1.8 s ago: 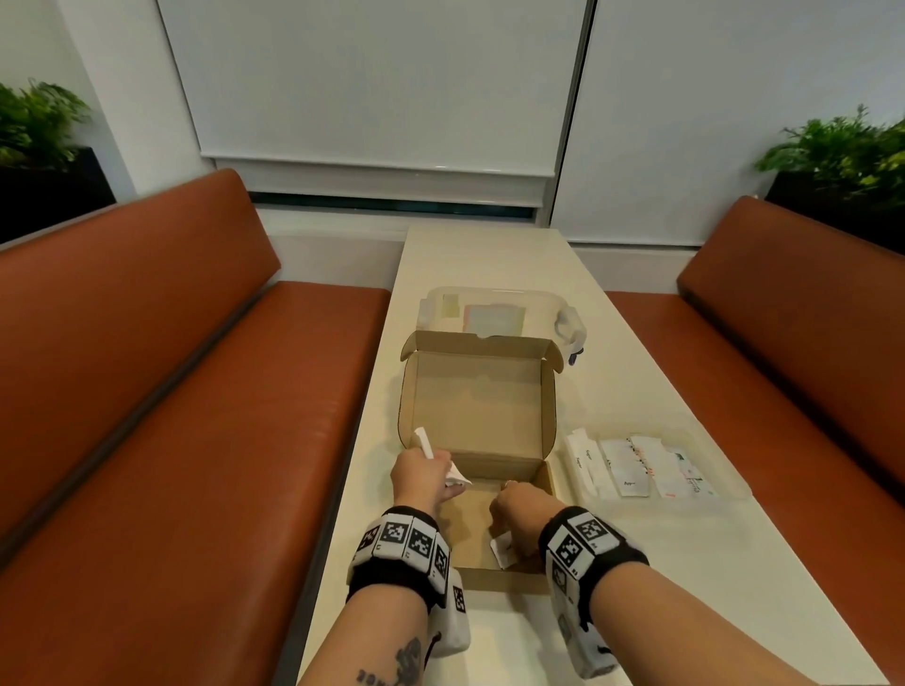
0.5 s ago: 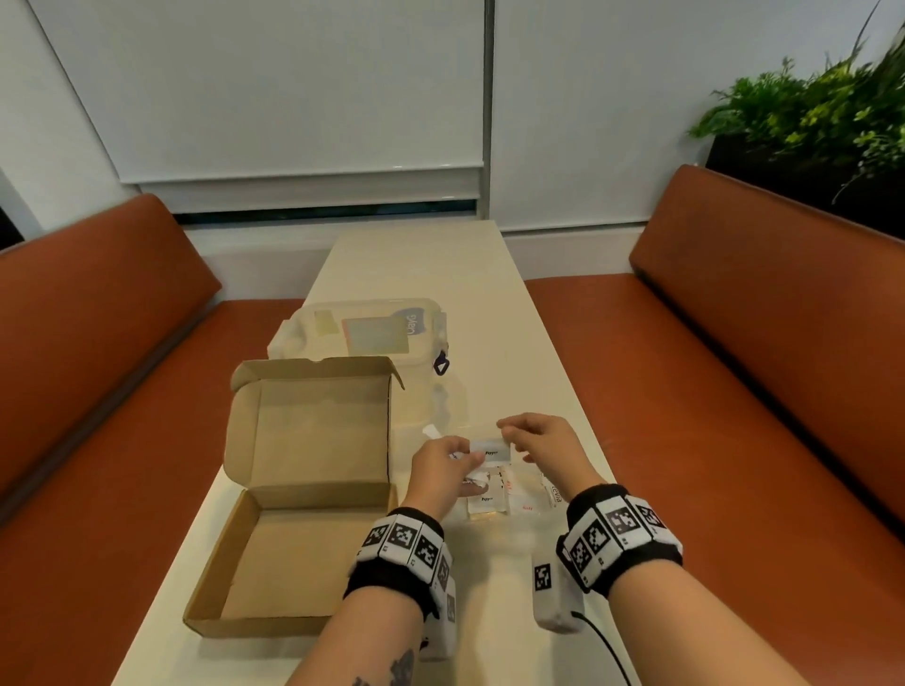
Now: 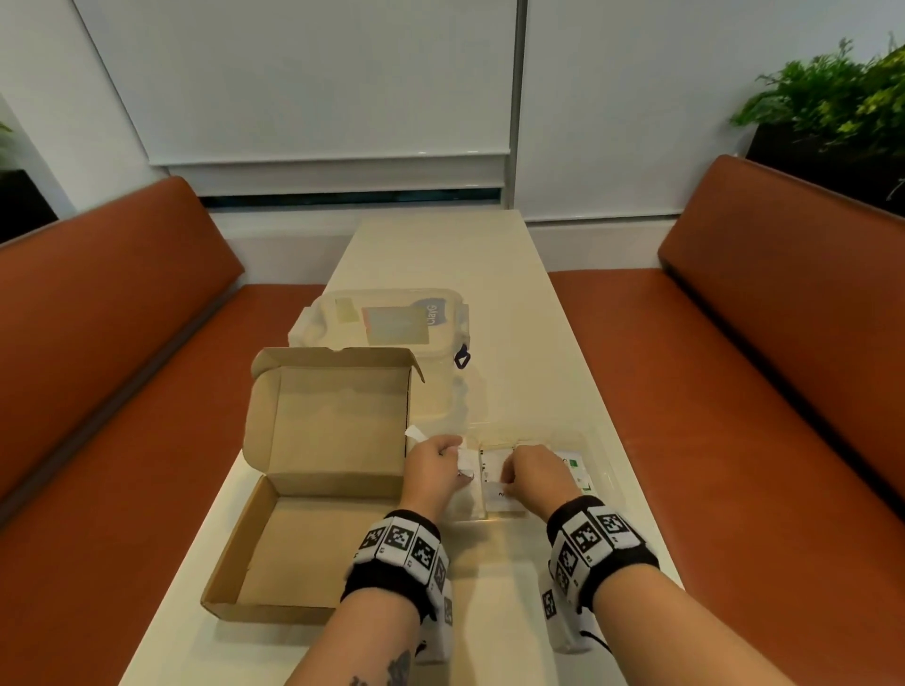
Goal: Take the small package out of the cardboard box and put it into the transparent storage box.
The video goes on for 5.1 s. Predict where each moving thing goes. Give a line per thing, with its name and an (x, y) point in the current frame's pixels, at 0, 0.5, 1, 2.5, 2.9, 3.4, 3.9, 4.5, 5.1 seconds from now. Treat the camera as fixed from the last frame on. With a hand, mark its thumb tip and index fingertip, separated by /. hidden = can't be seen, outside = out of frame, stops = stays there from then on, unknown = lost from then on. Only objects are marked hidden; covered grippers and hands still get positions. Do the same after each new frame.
bunch of white sachets: (450, 458) (452, 463) (461, 466) (480, 476) (489, 479) (476, 463) (463, 462) (463, 465) (476, 473)
white sachet with pink print: hidden hidden (484, 462) (539, 482) hidden hidden hidden hidden hidden
white pepper sachet: hidden hidden hidden hidden hidden (498, 441) (500, 491) (498, 483) hidden
left hand: (450, 452)/(462, 442) (450, 474)/(467, 451) (468, 474)/(481, 446) (474, 494)/(489, 451) (491, 491)/(479, 411) (488, 452)/(487, 442) (462, 454)/(472, 442) (459, 474)/(475, 444) (481, 467)/(453, 411)
right hand: (510, 481)/(503, 482) (511, 480)/(499, 482) (482, 445)/(490, 457) (557, 503)/(556, 495) (493, 464)/(493, 450) (517, 443)/(522, 444) (504, 478)/(502, 478) (512, 477)/(506, 468) (483, 465)/(486, 464)

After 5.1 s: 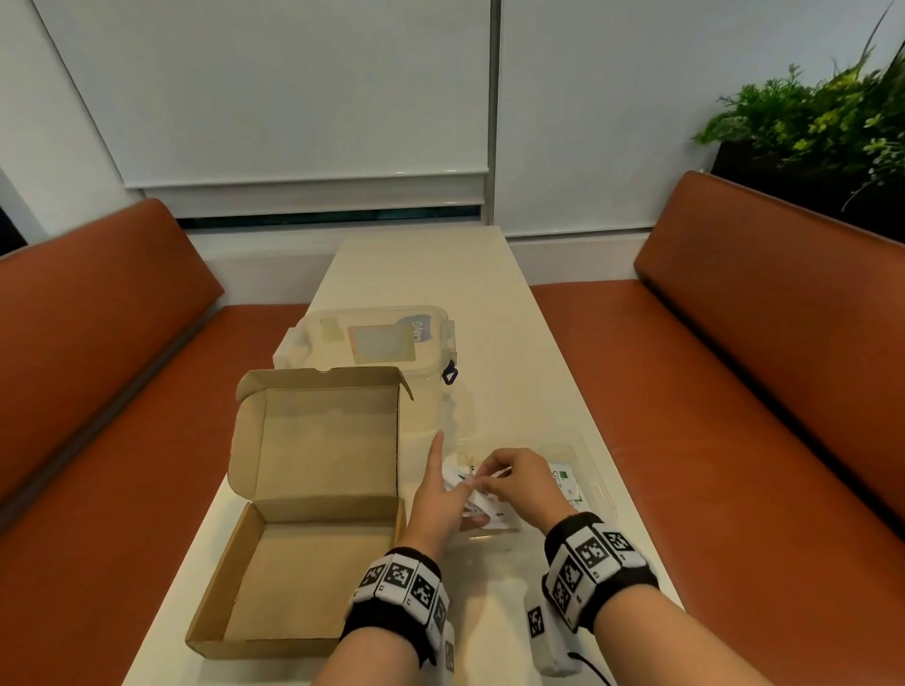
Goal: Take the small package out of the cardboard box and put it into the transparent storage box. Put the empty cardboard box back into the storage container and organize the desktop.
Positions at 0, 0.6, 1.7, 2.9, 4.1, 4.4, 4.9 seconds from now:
bunch of white sachets: (468, 489) (478, 489) (495, 487) hidden hidden hidden hidden
white and green Stevia sachet: (488, 482) (521, 460) (562, 490) (568, 503) stops
left hand: (473, 483)/(443, 428) (469, 470)/(489, 448) (499, 474)/(474, 420) (425, 483)/(430, 449) (422, 428)/(421, 450) (280, 385)/(279, 405) (190, 422)/(231, 456)
right hand: (474, 481)/(478, 480) (536, 459)/(538, 455) (577, 475)/(566, 464) (466, 477)/(471, 472) (428, 438)/(428, 439) (393, 421)/(403, 414) (388, 401)/(394, 409)

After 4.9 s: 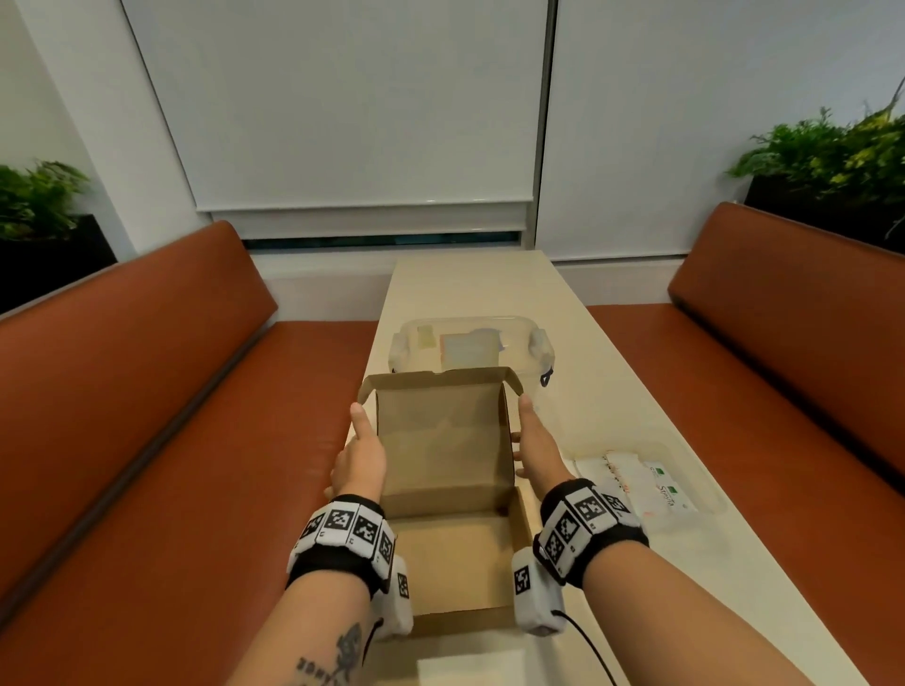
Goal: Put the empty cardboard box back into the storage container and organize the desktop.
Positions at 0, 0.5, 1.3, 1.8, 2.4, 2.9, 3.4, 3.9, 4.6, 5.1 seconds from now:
brown cardboard box: (444, 502) (446, 503) (442, 498) (449, 499) (452, 491) (448, 486) (397, 408) (471, 313) (466, 353) (468, 362)
left hand: (352, 405)/(366, 442) (301, 423)/(367, 430) (383, 478)/(372, 466) (390, 503)/(369, 492) (393, 496)/(385, 492) (393, 486)/(383, 486) (319, 403)/(312, 404) (412, 314)/(402, 295) (428, 342)/(417, 346) (429, 356)/(430, 367)
right hand: (525, 391)/(514, 403) (559, 390)/(512, 404) (516, 481)/(508, 480) (517, 509)/(520, 498) (509, 485)/(502, 482) (502, 476)/(497, 470) (464, 408)/(472, 387) (526, 309)/(541, 288) (506, 343)/(507, 334) (505, 361)/(506, 360)

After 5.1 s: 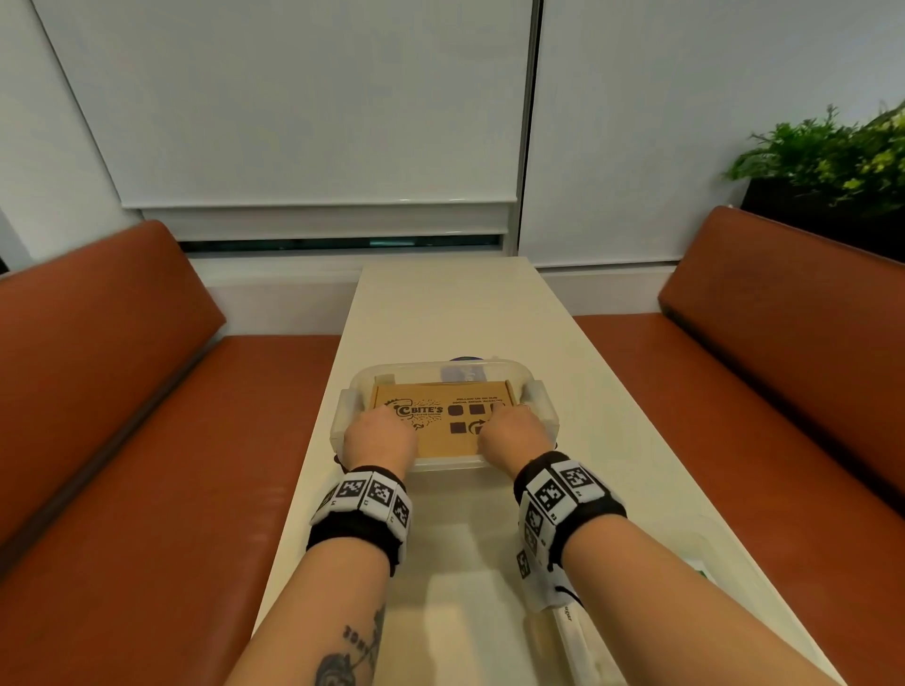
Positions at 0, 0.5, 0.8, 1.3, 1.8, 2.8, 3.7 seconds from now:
shallow clear plastic tray: (622, 611) (622, 611) (622, 611) (665, 623) (580, 634) (544, 629) (536, 632)
left hand: (393, 420)/(395, 435) (501, 421)/(496, 414) (545, 529)/(527, 532) (533, 586)/(534, 588) (451, 599)/(456, 600) (529, 639)/(526, 629) (423, 608)/(420, 622)
right hand: (494, 423)/(496, 417) (572, 400)/(563, 390) (697, 510)/(674, 492) (752, 577)/(729, 557) (687, 599)/(666, 563) (575, 637)/(552, 597) (645, 608)/(630, 574)

